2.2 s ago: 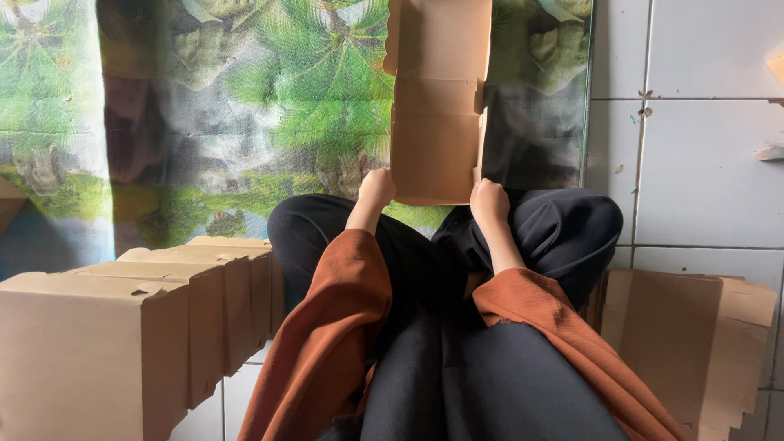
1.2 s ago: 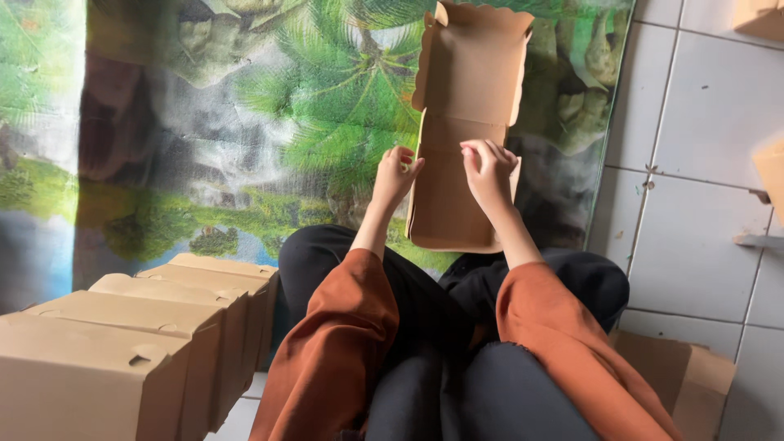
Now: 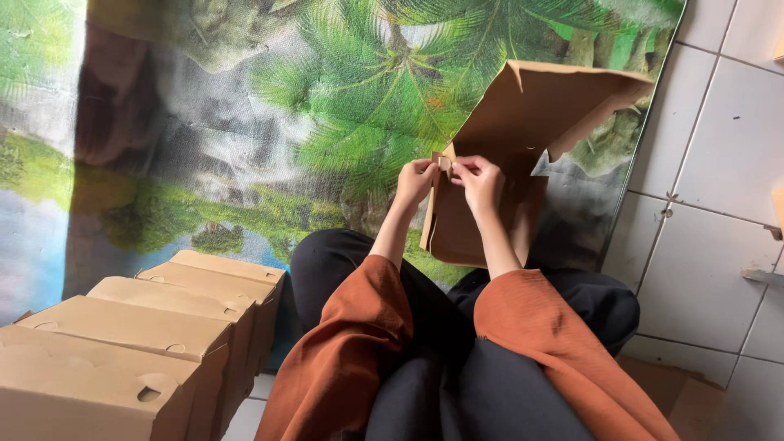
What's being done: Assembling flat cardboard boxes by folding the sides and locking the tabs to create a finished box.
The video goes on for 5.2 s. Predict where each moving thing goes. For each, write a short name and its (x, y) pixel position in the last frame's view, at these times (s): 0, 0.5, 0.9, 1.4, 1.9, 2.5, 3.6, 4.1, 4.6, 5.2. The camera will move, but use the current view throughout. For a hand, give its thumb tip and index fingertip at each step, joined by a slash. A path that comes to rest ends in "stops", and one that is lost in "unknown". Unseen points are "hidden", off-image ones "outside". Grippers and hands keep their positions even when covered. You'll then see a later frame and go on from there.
brown cardboard box with scalloped lid: (502, 165) (501, 171) (497, 173) (499, 179) (502, 178) (500, 182) (501, 183) (496, 185) (492, 188) (487, 195)
left hand: (436, 165)/(438, 166) (445, 162)/(437, 170) (440, 161)/(434, 167) (442, 160)/(436, 164) (444, 164)/(444, 171) (439, 167)/(438, 171) (442, 183)/(435, 175) (449, 181)/(431, 177) (436, 183)/(435, 182) (430, 184)/(426, 183)
right hand: (453, 164)/(456, 161) (447, 171)/(452, 166) (450, 172)/(450, 170) (447, 169)/(450, 172) (455, 166)/(454, 162) (452, 171)/(454, 166) (454, 172)/(451, 167) (450, 172)/(459, 173) (554, 207)/(574, 203) (527, 226)/(527, 226)

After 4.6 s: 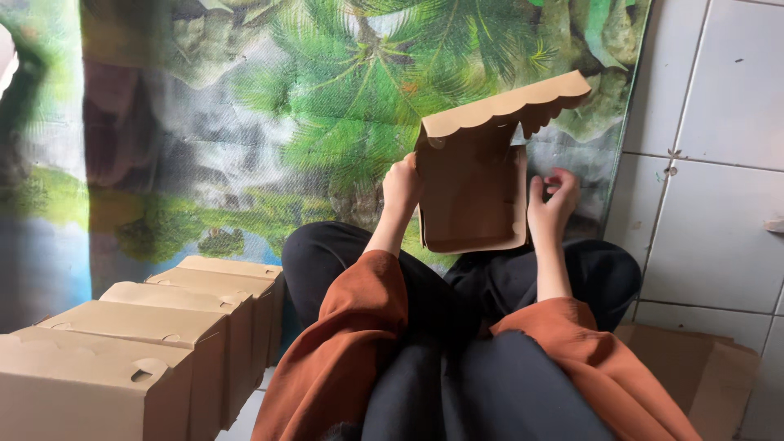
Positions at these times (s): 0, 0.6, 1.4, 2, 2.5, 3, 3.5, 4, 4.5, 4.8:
brown cardboard box with scalloped lid: (473, 167) (471, 174) (478, 170) (476, 166) (486, 179) (486, 163) (475, 161) (474, 160) (472, 172) (469, 171)
left hand: (417, 168)/(417, 167) (413, 170)/(411, 170) (434, 238)/(412, 208) (413, 230)/(407, 230) (424, 242)/(413, 213) (491, 197)/(493, 184) (524, 173)/(513, 155) (530, 166)/(525, 158) (528, 180)/(524, 175) (527, 180)/(524, 177)
right hand: (537, 178)/(556, 171) (514, 201)/(516, 202) (523, 221)/(536, 207) (510, 243)/(517, 226) (535, 230)/(542, 215) (531, 199)/(539, 192) (528, 183)/(527, 183) (523, 173)/(517, 178) (524, 174)/(521, 182) (520, 172)/(516, 177)

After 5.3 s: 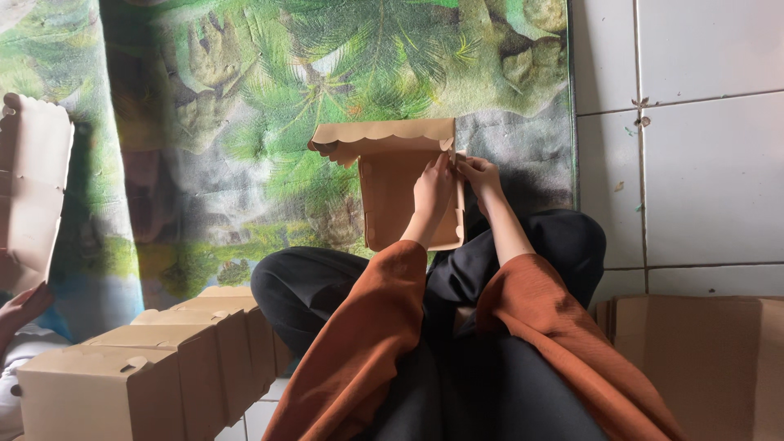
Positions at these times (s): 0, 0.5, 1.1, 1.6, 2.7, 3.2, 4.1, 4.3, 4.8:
brown cardboard box with scalloped lid: (402, 176) (401, 176) (401, 177) (404, 180) (418, 190) (411, 177) (397, 170) (403, 181) (407, 191)
left hand: (448, 171)/(450, 161) (452, 175)/(449, 172) (453, 160)/(445, 162) (453, 161)/(450, 162) (425, 185)/(418, 178) (375, 209)/(357, 203) (379, 219)/(383, 213) (387, 222)/(389, 217) (360, 218)/(365, 211)
right hand: (456, 166)/(459, 174) (450, 163)/(454, 168) (452, 166)/(458, 172) (455, 162)/(459, 163) (453, 165)/(463, 177) (452, 161)/(461, 175) (439, 147)/(423, 117) (459, 182)/(430, 165) (474, 231)/(448, 217)

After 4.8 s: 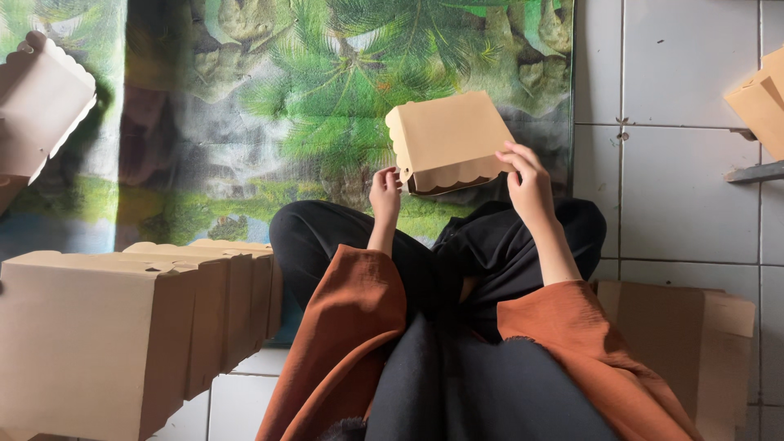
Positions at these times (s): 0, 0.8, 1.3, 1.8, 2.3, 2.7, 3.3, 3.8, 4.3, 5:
brown cardboard box with scalloped lid: (450, 142) (451, 136) (454, 133) (454, 129) (454, 123) (453, 124) (455, 121) (444, 137) (457, 148) (463, 140)
left hand: (389, 173)/(393, 169) (400, 165)/(404, 167) (401, 164)/(405, 165) (397, 162)/(402, 162) (395, 160)/(400, 158) (390, 154)/(398, 149) (406, 83)/(409, 85) (389, 167)/(391, 167) (454, 202)/(455, 210) (466, 201)/(463, 192)
right hand: (516, 173)/(498, 156) (493, 143)/(507, 112) (495, 102)/(499, 80) (493, 100)/(487, 76) (494, 94)/(492, 68) (497, 86)/(494, 64) (495, 96)/(498, 102) (534, 132)/(543, 114) (478, 207)/(492, 192) (479, 196)/(479, 195)

